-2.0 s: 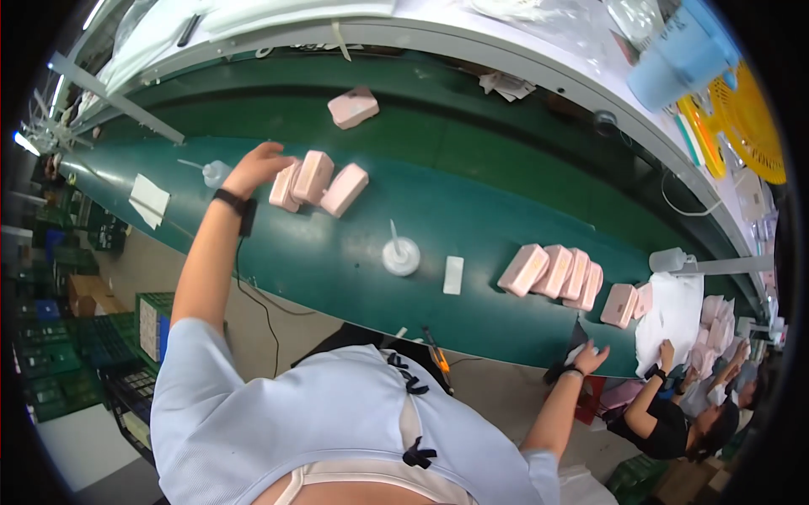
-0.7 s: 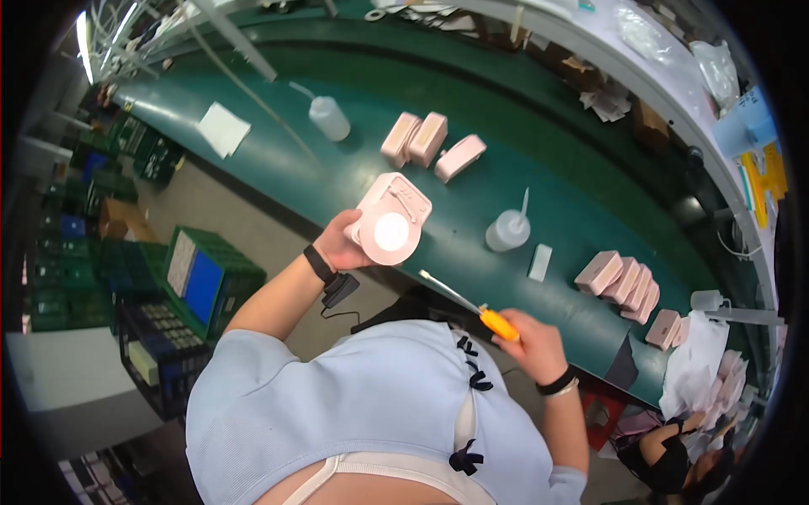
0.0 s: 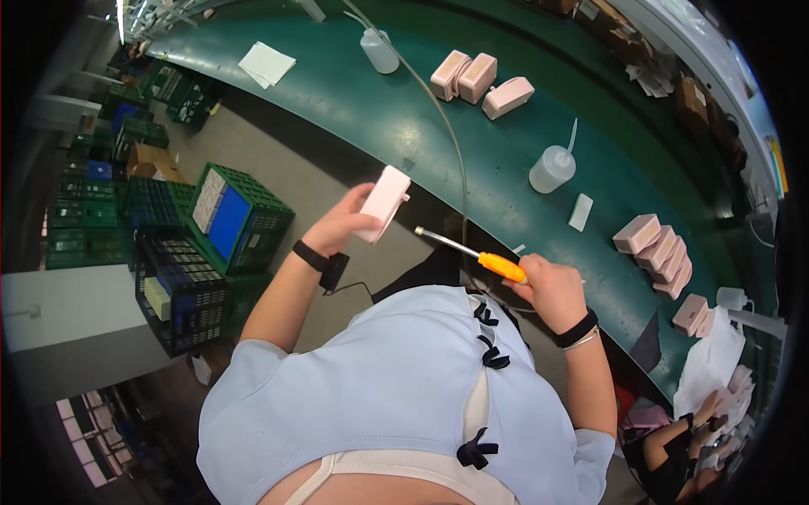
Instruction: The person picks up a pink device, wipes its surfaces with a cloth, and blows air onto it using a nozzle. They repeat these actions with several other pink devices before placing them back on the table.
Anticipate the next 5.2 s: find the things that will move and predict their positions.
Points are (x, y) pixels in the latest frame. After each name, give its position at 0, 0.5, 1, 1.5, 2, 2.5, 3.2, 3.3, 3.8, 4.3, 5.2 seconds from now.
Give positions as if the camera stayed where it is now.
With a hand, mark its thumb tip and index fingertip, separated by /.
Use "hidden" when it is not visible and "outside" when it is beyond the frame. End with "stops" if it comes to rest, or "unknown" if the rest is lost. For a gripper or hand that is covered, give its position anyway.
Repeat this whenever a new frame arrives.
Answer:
pink record-player-shaped device: (384, 203) (379, 203) (339, 198) (371, 176) (429, 187) (467, 192) (500, 211) (493, 204) (484, 198) (655, 315) (686, 303)
orange air blow gun: (502, 266) (491, 241) (492, 245) (503, 254) (590, 321) stops
white wiping cloth: hidden hidden hidden hidden hidden (537, 331) (502, 269) (533, 279) (567, 273) (636, 371) (646, 309)
left hand: (375, 217)/(381, 188) (362, 228)/(378, 173) (347, 200)/(371, 180) (358, 204)/(345, 144) (407, 214)/(408, 144) (439, 219)/(446, 146) (473, 235)/(495, 174) (475, 231)/(478, 160) (464, 180)/(511, 212) (547, 209)/(559, 247) (620, 260)/(642, 216)
right hand: (512, 285)/(527, 272) (504, 261)/(521, 249) (496, 259)/(514, 250) (497, 275)/(511, 267) (577, 310)/(578, 310) (548, 313)/(548, 315) (518, 291)/(501, 276) (547, 288)/(539, 272) (555, 263)/(567, 240) (642, 350)/(662, 343) (664, 283)/(674, 289)

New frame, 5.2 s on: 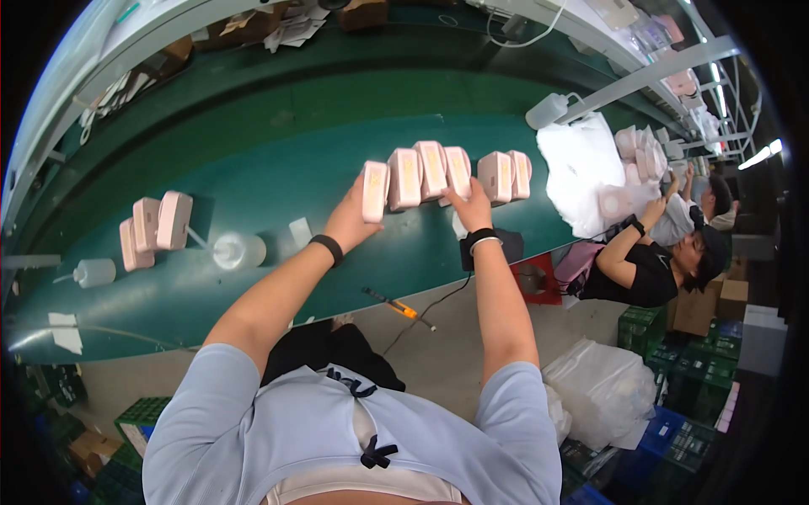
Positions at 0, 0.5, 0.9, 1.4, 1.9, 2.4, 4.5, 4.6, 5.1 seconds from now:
pink record-player-shaped device: (496, 177) (514, 178) (539, 169) (539, 169) (539, 169) hidden hidden hidden hidden
pink record-player-shaped device: (174, 220) (174, 220) (174, 220) (174, 220) (174, 220) (174, 220) (164, 275) (167, 282) (163, 291)
pink record-player-shaped device: (373, 191) (429, 180) (462, 182) (534, 149) stops
pink record-player-shaped device: (403, 178) (460, 174) (496, 172) (481, 174) (481, 174) (481, 174) hidden hidden hidden
pink record-player-shaped device: (431, 169) (480, 166) (512, 163) (500, 169) (500, 169) (500, 169) hidden hidden hidden
pink record-player-shaped device: (458, 173) (500, 178) (530, 170) (519, 181) (519, 181) (519, 181) hidden hidden hidden
pink record-player-shaped device: (518, 174) (531, 173) (554, 164) (550, 165) (550, 165) hidden hidden hidden hidden
white wiping cloth: (459, 225) (484, 207) (512, 199) (569, 228) (321, 227) (278, 223) (202, 234) (181, 233) (166, 263)
translucent squeeze bottle: (239, 251) (239, 251) (239, 251) (239, 251) (241, 266) (221, 308) (256, 190) stops
left hand: (382, 226)/(365, 171) (427, 214)/(417, 170) (461, 215)/(452, 179) (332, 273)/(298, 261) (263, 285)/(239, 244) (235, 326)/(228, 291) (156, 291)/(147, 264) (153, 294)/(160, 266) (154, 303)/(157, 275)
right hand: (452, 188)/(471, 177) (486, 200)/(505, 194) (517, 194)/(531, 187) (586, 233)/(586, 222) (331, 227)/(327, 210) (288, 225)/(285, 205) (205, 236)/(198, 221) (193, 240)/(182, 225) (174, 281)/(158, 271)

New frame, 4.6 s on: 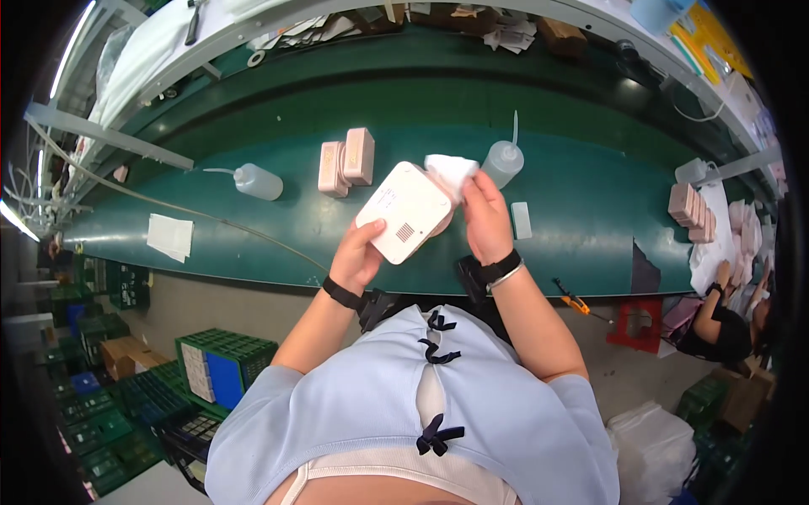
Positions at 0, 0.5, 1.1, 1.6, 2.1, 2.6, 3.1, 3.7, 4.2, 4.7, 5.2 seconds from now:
pink record-player-shaped device: (404, 212) (408, 218) (398, 202) (408, 240) (365, 322) (367, 398) (337, 364) (344, 327) (388, 279) (505, 265) (658, 253)
orange air blow gun: (575, 303) (575, 303) (575, 303) (580, 300) (501, 329) (461, 339) (465, 354) (488, 347) (563, 300) (577, 305) (577, 305)
white wiping cloth: (450, 170) (445, 190) (531, 332) (553, 318) hidden hidden hidden hidden (541, 316) (547, 344) hidden
left hand: (383, 218)/(386, 196) (394, 226)/(390, 202) (380, 211)/(410, 209) (386, 247)/(423, 249) (352, 326)/(354, 311) (348, 385)/(352, 363) (333, 372)/(322, 357) (344, 336)/(367, 328) (385, 289)/(413, 287) (483, 263)/(508, 272) (574, 282)/(576, 243)
right hand: (466, 181)/(452, 164) (443, 210)/(429, 194) (531, 309)/(527, 309) (559, 300)/(563, 293) (517, 333)/(516, 325) (482, 330)/(485, 319) (486, 347)/(489, 337) (504, 355)/(505, 346) (547, 296)/(551, 293) (537, 312)/(531, 297) (654, 262)/(663, 260)

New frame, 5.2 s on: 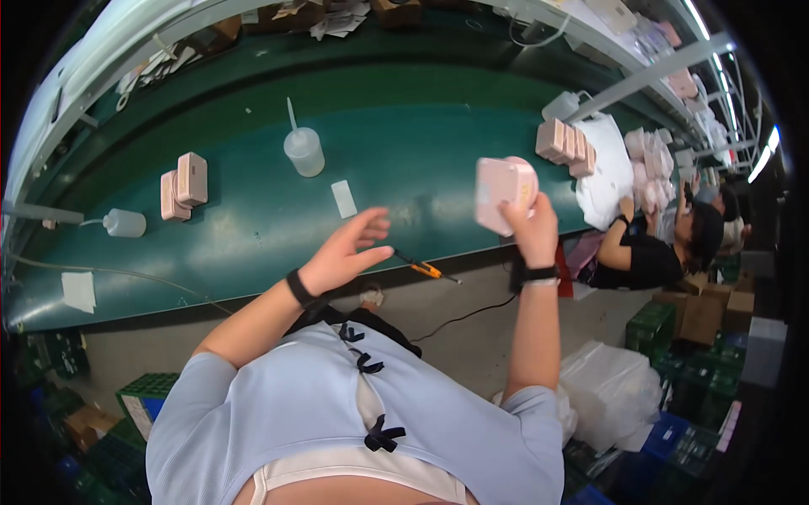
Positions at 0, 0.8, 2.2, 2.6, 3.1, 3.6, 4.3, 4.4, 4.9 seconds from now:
pink record-player-shaped device: (506, 194) (527, 161) (527, 161) (527, 161) (527, 161) (527, 161) hidden hidden hidden
pink record-player-shaped device: (191, 179) (193, 169) (200, 328) (221, 390) (181, 356) (211, 333) (242, 275) (259, 267) (319, 231)
orange air blow gun: (427, 269) (427, 269) (297, 288) (273, 290) (277, 313) (437, 264) stops
white wiping cloth: hidden hidden hidden hidden hidden hidden (348, 301) (335, 313) (363, 276)
left hand: (386, 249)/(384, 208) (208, 179)/(181, 166) (203, 334)/(188, 312) (203, 388)/(202, 361) (185, 364)/(165, 364) (217, 357)/(222, 362) (239, 308)/(241, 314) (245, 301)/(246, 308) (264, 264)/(266, 256)
right hand: (506, 206)/(521, 201) (470, 298)/(472, 290) (319, 286)/(317, 269) (293, 294)/(295, 269) (299, 311)/(302, 289) (426, 260)/(431, 257) (333, 280)/(325, 273) (306, 285)/(300, 271) (345, 271)/(358, 235)

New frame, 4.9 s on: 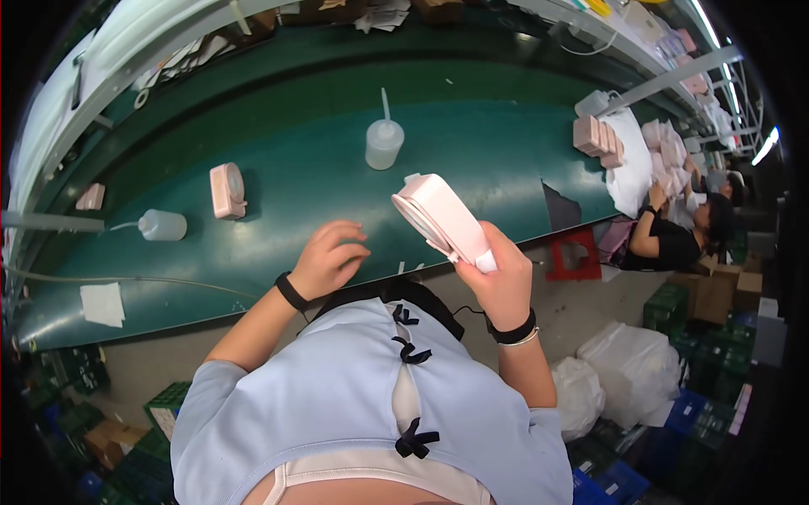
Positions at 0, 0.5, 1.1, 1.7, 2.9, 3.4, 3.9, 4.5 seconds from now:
pink record-player-shaped device: (441, 221) (506, 226) (587, 207) (590, 215) (576, 226) (585, 226) (588, 235) (581, 225)
white wiping cloth: (485, 261) (522, 297) (574, 269) (581, 264) (569, 273) (574, 272) (576, 275) (574, 265)
left hand: (358, 258)/(367, 249) (459, 234)/(458, 180) (585, 212)/(575, 174) (591, 238)/(600, 212) (584, 250)/(588, 226) (591, 237)/(590, 216) (530, 131)/(521, 126) (249, 70)/(242, 66)
right hand: (466, 258)/(478, 223) (522, 264)/(520, 238) (586, 237)/(577, 223) (592, 239)/(586, 228) (580, 248)/(573, 244) (586, 246)/(578, 246) (593, 253)/(583, 251) (592, 242)/(580, 235)

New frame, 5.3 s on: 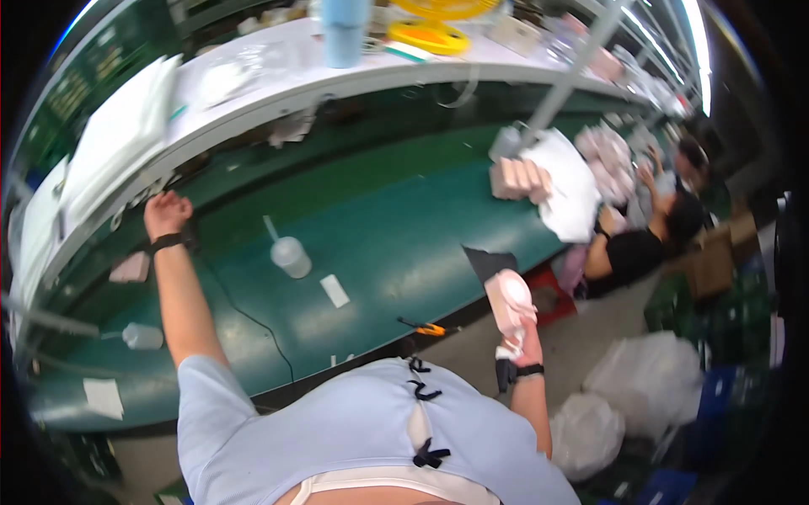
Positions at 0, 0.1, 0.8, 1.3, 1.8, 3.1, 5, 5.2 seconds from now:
pink record-player-shaped device: (511, 300) (503, 294) (493, 304) (491, 302) (519, 283) hidden hidden hidden
white wiping cloth: (508, 346) (503, 341) (499, 363) (502, 355) (542, 313) (529, 278) hidden hidden
pink record-player-shaped device: hidden hidden hidden hidden hidden (172, 236) (172, 236) (189, 228)
left hand: (165, 195)/(163, 200) (162, 221)/(161, 222) (398, 274)/(393, 234) (467, 303)/(459, 282) (500, 283)/(489, 268) (380, 306)/(365, 300) (232, 242)/(225, 241) (206, 229)/(209, 238)
right hand: (523, 316)/(513, 314) (517, 310)/(508, 307) (500, 335)/(507, 309) (493, 333)/(501, 306) (525, 312)/(531, 290) (522, 254)/(518, 256) (450, 387)/(451, 389) (444, 395)/(445, 398)

